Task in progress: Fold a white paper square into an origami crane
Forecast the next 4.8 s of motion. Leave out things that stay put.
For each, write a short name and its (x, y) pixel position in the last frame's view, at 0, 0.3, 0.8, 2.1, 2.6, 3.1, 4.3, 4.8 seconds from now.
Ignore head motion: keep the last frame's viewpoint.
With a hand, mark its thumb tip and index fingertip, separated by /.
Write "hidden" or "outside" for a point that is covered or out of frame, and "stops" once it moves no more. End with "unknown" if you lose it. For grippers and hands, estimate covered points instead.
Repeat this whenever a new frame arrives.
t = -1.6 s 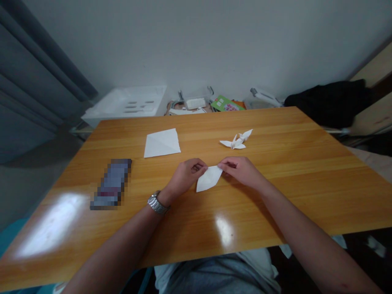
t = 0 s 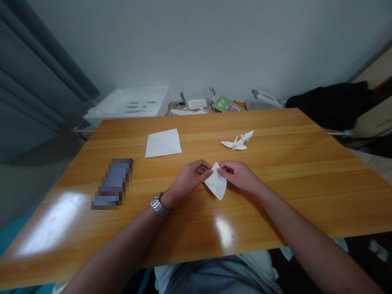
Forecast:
partly folded white paper: (216, 181) (213, 187) (212, 170) (215, 173) (214, 168) (214, 168) (211, 171) (209, 168)
left hand: (213, 171)/(211, 171) (213, 172)/(212, 172) (204, 164)/(199, 163) (209, 171)/(212, 167) (207, 168)/(210, 163) (209, 168)/(211, 165) (210, 164)/(207, 167) (207, 162)/(204, 164)
right hand: (218, 170)/(218, 176) (214, 175)/(214, 179) (216, 171)/(216, 166) (217, 169)/(214, 167) (218, 166)/(216, 162) (219, 167)/(216, 162) (218, 165)/(215, 165) (221, 163)/(215, 158)

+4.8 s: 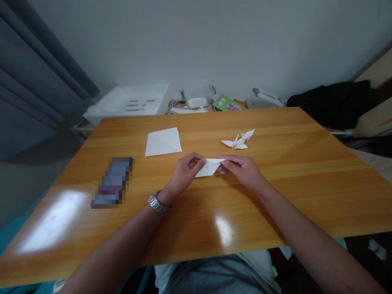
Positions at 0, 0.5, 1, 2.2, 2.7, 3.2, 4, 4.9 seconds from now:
partly folded white paper: (209, 167) (209, 167) (212, 169) (211, 179) (211, 180) (210, 176) stops
left hand: (207, 161)/(204, 163) (207, 161)/(204, 163) (212, 166)/(208, 166) (216, 172)/(213, 173) (217, 174)/(213, 174) (215, 170)/(210, 168) (212, 168)/(210, 168) (207, 167)/(205, 170)
right hand: (221, 162)/(215, 157) (220, 164)/(216, 159) (223, 158)/(220, 159) (220, 162)/(217, 166) (220, 161)/(219, 170) (219, 162)/(220, 166) (214, 168)/(214, 173) (218, 166)/(221, 178)

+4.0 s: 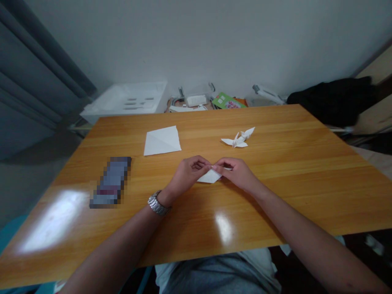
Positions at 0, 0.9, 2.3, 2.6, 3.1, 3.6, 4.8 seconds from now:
partly folded white paper: (210, 175) (207, 174) (208, 168) (207, 169) (206, 169) (204, 169) (202, 169)
left hand: (212, 167)/(210, 167) (206, 166)/(205, 169) (203, 172)/(206, 167) (203, 173)/(205, 167) (202, 172)/(204, 168) (201, 173)/(202, 168) (193, 181)/(194, 171)
right hand: (213, 167)/(214, 171) (218, 165)/(221, 176) (212, 173)/(208, 164) (207, 178)/(204, 162) (204, 179)/(203, 161) stops

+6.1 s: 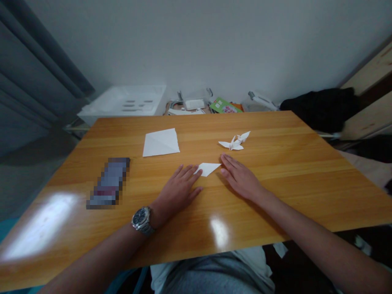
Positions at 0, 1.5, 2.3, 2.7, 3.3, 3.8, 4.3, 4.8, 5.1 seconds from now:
left hand: (201, 188)/(203, 172) (199, 169)/(203, 166) (203, 177)/(204, 170) (200, 173)/(205, 166) (199, 175)/(201, 166) (203, 178)/(203, 169) (203, 180)/(205, 175) stops
right hand: (222, 171)/(220, 157) (215, 167)/(210, 164) (209, 174)/(206, 169) (209, 174)/(206, 169) (209, 175)/(205, 169) (211, 175)/(213, 175) (211, 177)/(207, 178) stops

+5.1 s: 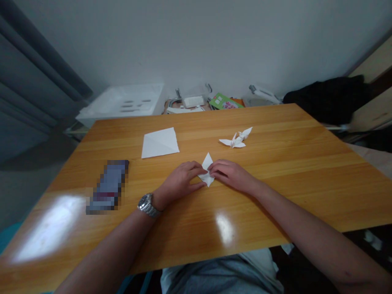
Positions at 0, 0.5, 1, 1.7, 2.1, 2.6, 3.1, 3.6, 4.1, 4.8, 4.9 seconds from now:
left hand: (205, 183)/(208, 174) (202, 175)/(205, 172) (203, 174)/(204, 172) (202, 167)/(200, 170) (201, 166)/(201, 165) (200, 166)/(201, 162) (198, 167)/(200, 161) (203, 161)/(205, 156) (201, 165)/(204, 161) stops
right hand: (212, 175)/(210, 177) (211, 176)/(208, 173) (212, 172)/(209, 174) (211, 167)/(212, 169) (210, 166)/(209, 162) (211, 166)/(209, 162) (210, 169)/(209, 164) (210, 169)/(211, 166) (213, 170)/(211, 166) (214, 171)/(210, 160) (214, 171)/(210, 162)

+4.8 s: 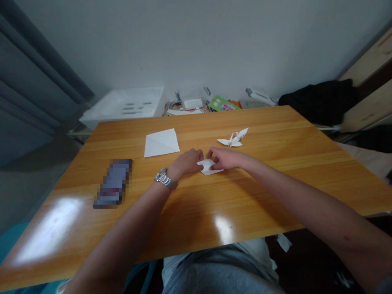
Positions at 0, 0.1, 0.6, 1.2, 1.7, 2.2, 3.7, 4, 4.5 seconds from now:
left hand: (200, 166)/(201, 162) (201, 166)/(202, 161) (208, 161)/(205, 162) (205, 162)/(204, 162) (206, 168)/(207, 162) (205, 167)/(206, 161) (208, 167)/(207, 169) (206, 166)/(206, 169) (206, 165)/(205, 167)
right hand: (213, 169)/(209, 159) (213, 169)/(209, 160) (211, 165)/(208, 162) (211, 163)/(208, 161) (215, 164)/(211, 161) (210, 163)/(210, 163) (213, 167)/(213, 168) (214, 165)/(212, 168) (215, 163)/(215, 172)

